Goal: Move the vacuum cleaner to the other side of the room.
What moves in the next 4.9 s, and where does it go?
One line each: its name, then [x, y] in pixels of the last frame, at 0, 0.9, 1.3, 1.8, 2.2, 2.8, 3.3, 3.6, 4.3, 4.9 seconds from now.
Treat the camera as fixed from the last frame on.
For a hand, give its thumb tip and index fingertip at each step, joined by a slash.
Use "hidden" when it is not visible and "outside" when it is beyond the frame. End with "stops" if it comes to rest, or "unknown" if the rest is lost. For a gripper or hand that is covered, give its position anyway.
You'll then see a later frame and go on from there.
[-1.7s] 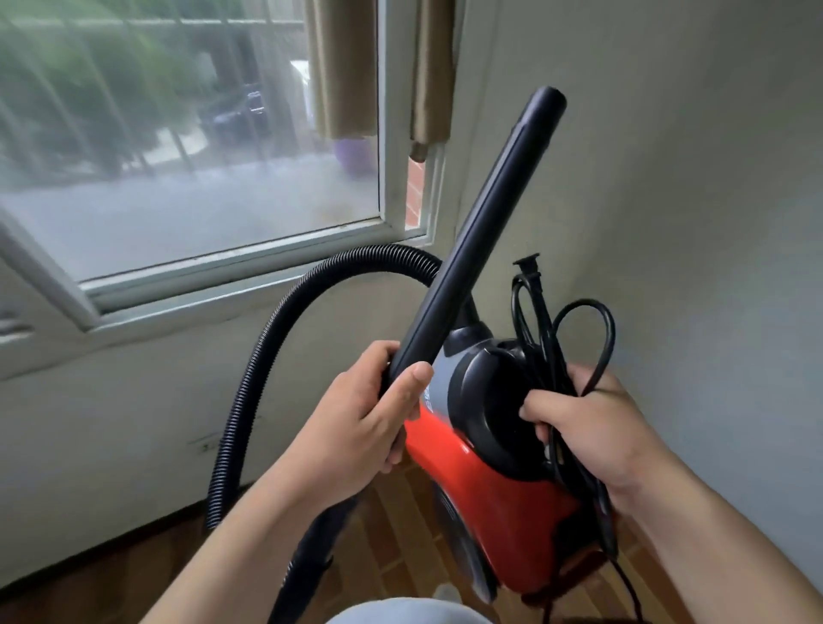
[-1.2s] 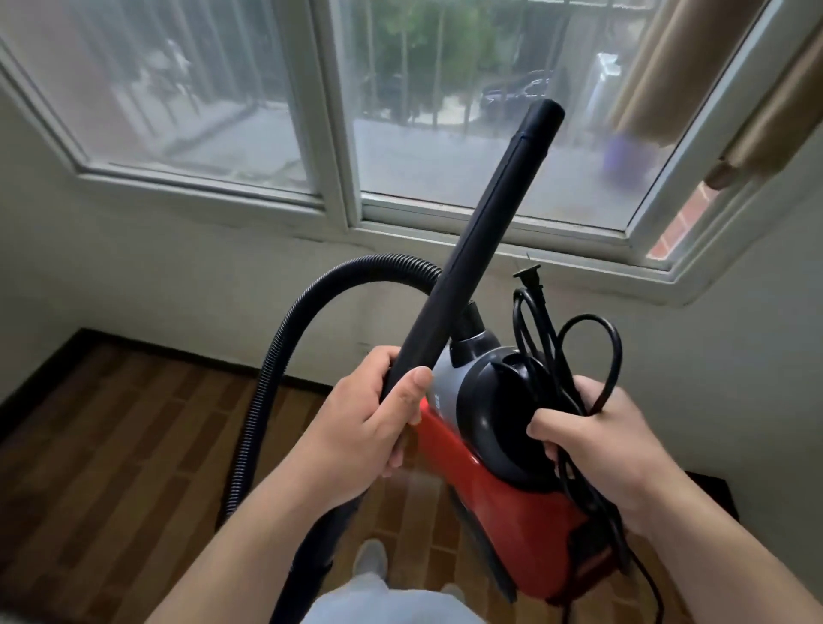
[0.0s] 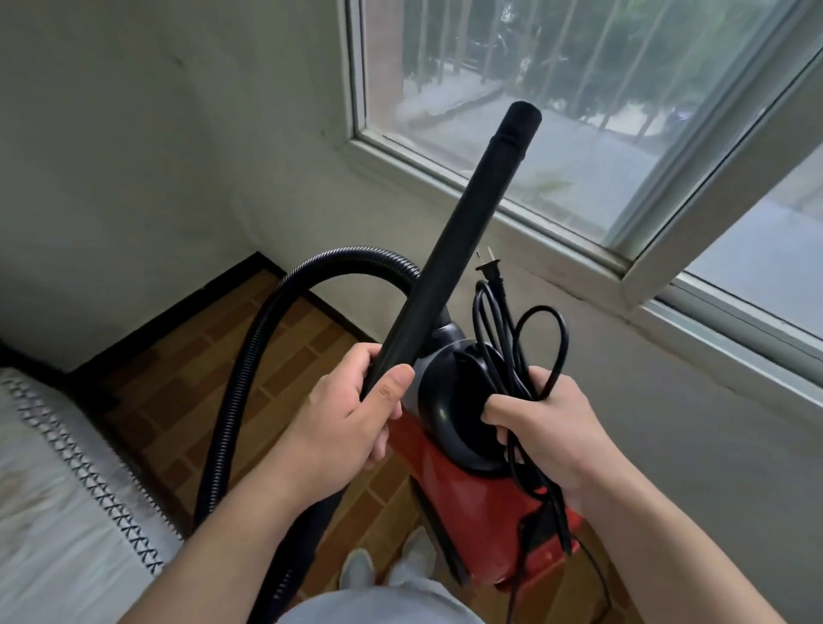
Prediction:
red and black vacuum cleaner: [472, 466] [402, 383] [346, 387] [383, 400] [365, 366] [324, 445] [359, 541] [383, 547] [376, 535] [379, 541]
black suction tube with hose: [431, 293] [378, 216] [353, 219] [403, 237] [420, 220] [443, 342] [508, 533] [510, 556] [460, 518] [451, 536]
black power cord with plug: [517, 376] [435, 302] [390, 312] [433, 331] [417, 306] [369, 459] [377, 606] [387, 592] [374, 554] [376, 559]
left hand: [409, 367]/[403, 386] [342, 282]/[344, 293] [300, 267]/[308, 274] [346, 278]/[354, 286] [358, 243]/[359, 261] [367, 334]/[377, 347] [415, 493]/[405, 474] [421, 519]/[423, 497] [413, 511]/[414, 501] [406, 521]/[407, 510]
right hand: [489, 413]/[497, 405] [409, 341]/[414, 336] [354, 336]/[348, 324] [396, 352]/[398, 345] [378, 322]/[377, 314] [335, 431]/[339, 431] [366, 550]/[373, 556] [380, 543]/[389, 552] [373, 526]/[374, 538] [377, 535]/[378, 548]

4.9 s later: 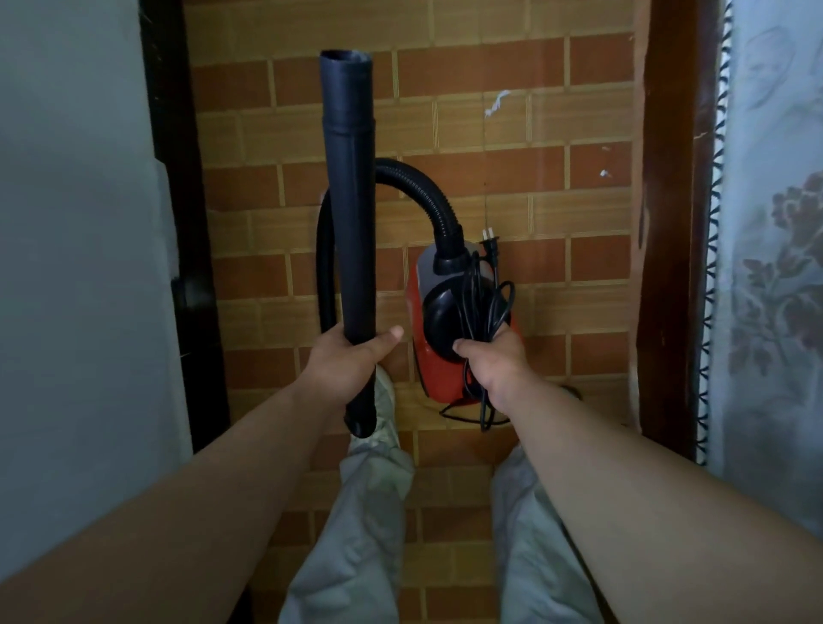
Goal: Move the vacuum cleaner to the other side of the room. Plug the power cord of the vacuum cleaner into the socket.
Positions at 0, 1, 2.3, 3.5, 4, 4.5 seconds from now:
black suction tube with hose: [355, 232] [453, 267] [406, 284] stops
black power cord with plug: [484, 319] [524, 340] [611, 378] [672, 475] [635, 496] [659, 512]
left hand: [400, 328]/[382, 334] [434, 309]/[410, 299] [486, 334]/[488, 331] [595, 433]/[553, 430] [498, 478]/[500, 476] [529, 564]/[513, 520]
right hand: [453, 343]/[467, 326] [492, 364]/[492, 366] [563, 391]/[584, 393] [701, 422]/[709, 417] [691, 460]/[689, 447] [680, 464]/[673, 445]

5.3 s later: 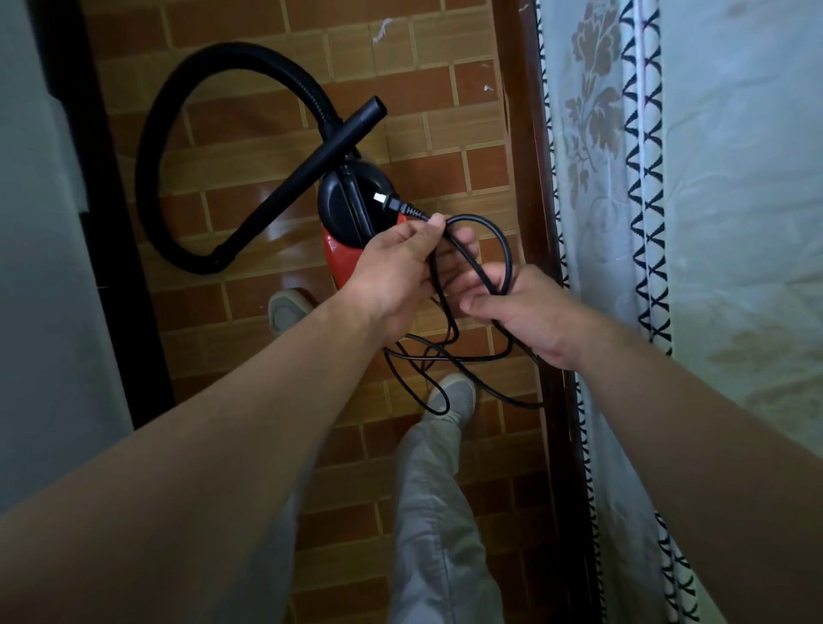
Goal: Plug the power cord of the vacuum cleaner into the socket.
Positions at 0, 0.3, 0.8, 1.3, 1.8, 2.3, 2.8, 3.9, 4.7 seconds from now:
black power cord with plug: [453, 315] [437, 314] [449, 298] [393, 363] [383, 390] [385, 366] [373, 361] [358, 425] [305, 374]
left hand: [439, 226]/[452, 238] [406, 241]/[421, 245] [406, 255]/[424, 263] [280, 282]/[300, 298] [196, 330]/[224, 338] [342, 359]/[333, 337] [357, 361]/[365, 372] [247, 368]/[266, 366] [229, 356]/[243, 346]
right hand: [463, 306]/[447, 300] [472, 308]/[462, 307] [462, 319]/[472, 327] [435, 376]/[455, 383] [417, 392]/[438, 411] [393, 380]/[403, 404] [357, 403]/[357, 392] [415, 402]/[418, 387] [306, 361]/[302, 381]

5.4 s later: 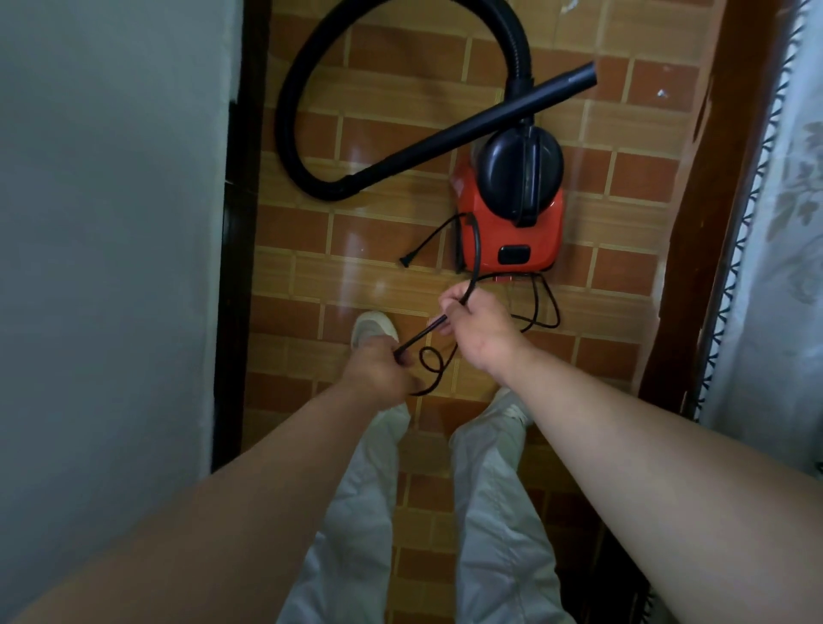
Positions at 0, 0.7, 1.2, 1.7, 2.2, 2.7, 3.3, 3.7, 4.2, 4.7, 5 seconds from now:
black power cord with plug: [444, 319] [459, 333] [481, 300] [459, 292] [439, 255] [411, 259] [369, 251] [356, 253] [352, 252] [352, 249] [350, 245]
left hand: [422, 382]/[409, 366] [414, 306]/[422, 318] [330, 211]/[356, 205] [380, 196]/[402, 188] [228, 99]/[259, 91] [249, 34]/[273, 38] outside outside outside outside [90, 0]/[123, 4]
right hand: [445, 302]/[436, 310] [437, 256]/[423, 281] [487, 251]/[507, 276] [431, 202]/[434, 246] [439, 184]/[481, 243] [278, 42]/[272, 98] outside outside outside outside outside

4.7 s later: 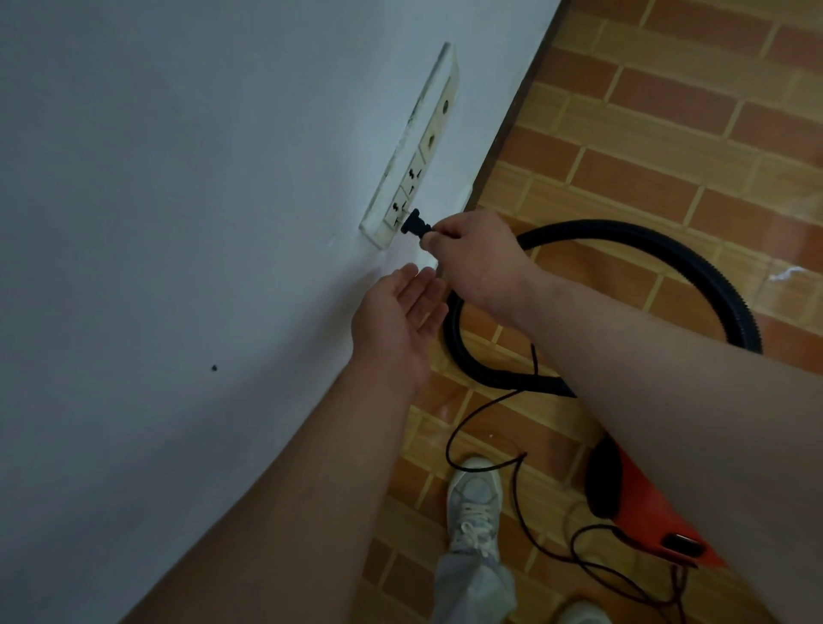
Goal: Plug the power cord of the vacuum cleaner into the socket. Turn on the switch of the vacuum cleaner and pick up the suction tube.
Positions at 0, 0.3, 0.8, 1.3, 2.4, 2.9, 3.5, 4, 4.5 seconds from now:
red and black vacuum cleaner: [647, 504] [647, 504] [647, 504] [647, 504] [706, 495] [693, 489] stops
black power cord with plug: [495, 461] [495, 458] [490, 451] [588, 585] [588, 585] [588, 585] [588, 585] [597, 587] [595, 581]
left hand: [400, 276]/[420, 270] [400, 285]/[417, 279] [407, 293]/[425, 287] [491, 339]/[503, 333] [718, 499]/[701, 496] [715, 498]/[695, 477] [603, 568]/[606, 546] [602, 554]/[604, 529] [598, 534]/[602, 519]
right hand: [433, 232]/[436, 262] [429, 228]/[429, 252] [422, 217]/[427, 243] [623, 243]/[599, 263] [751, 522]/[748, 507] [747, 523]/[745, 506] outside [675, 600]/[669, 582] [683, 580]/[678, 567]

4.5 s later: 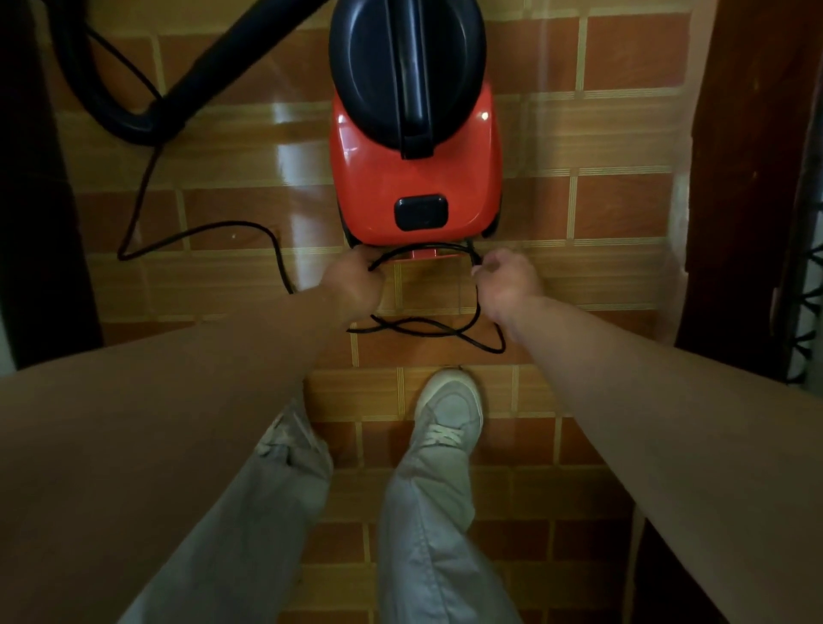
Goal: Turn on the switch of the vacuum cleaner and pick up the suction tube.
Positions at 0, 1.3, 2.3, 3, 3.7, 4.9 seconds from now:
black power cord with plug: [392, 322] [371, 482] [303, 462] [295, 502] [194, 461] [194, 461]
left hand: [376, 267]/[387, 252] [375, 442]/[356, 414] [252, 454]/[248, 416] [312, 516]/[309, 491] [243, 531]/[257, 489] [119, 30]/[144, 10]
right hand: [478, 261]/[480, 255] [496, 402]/[500, 399] [352, 409]/[362, 423] [323, 457]/[321, 468] [358, 461]/[358, 468] [422, 69]/[407, 87]

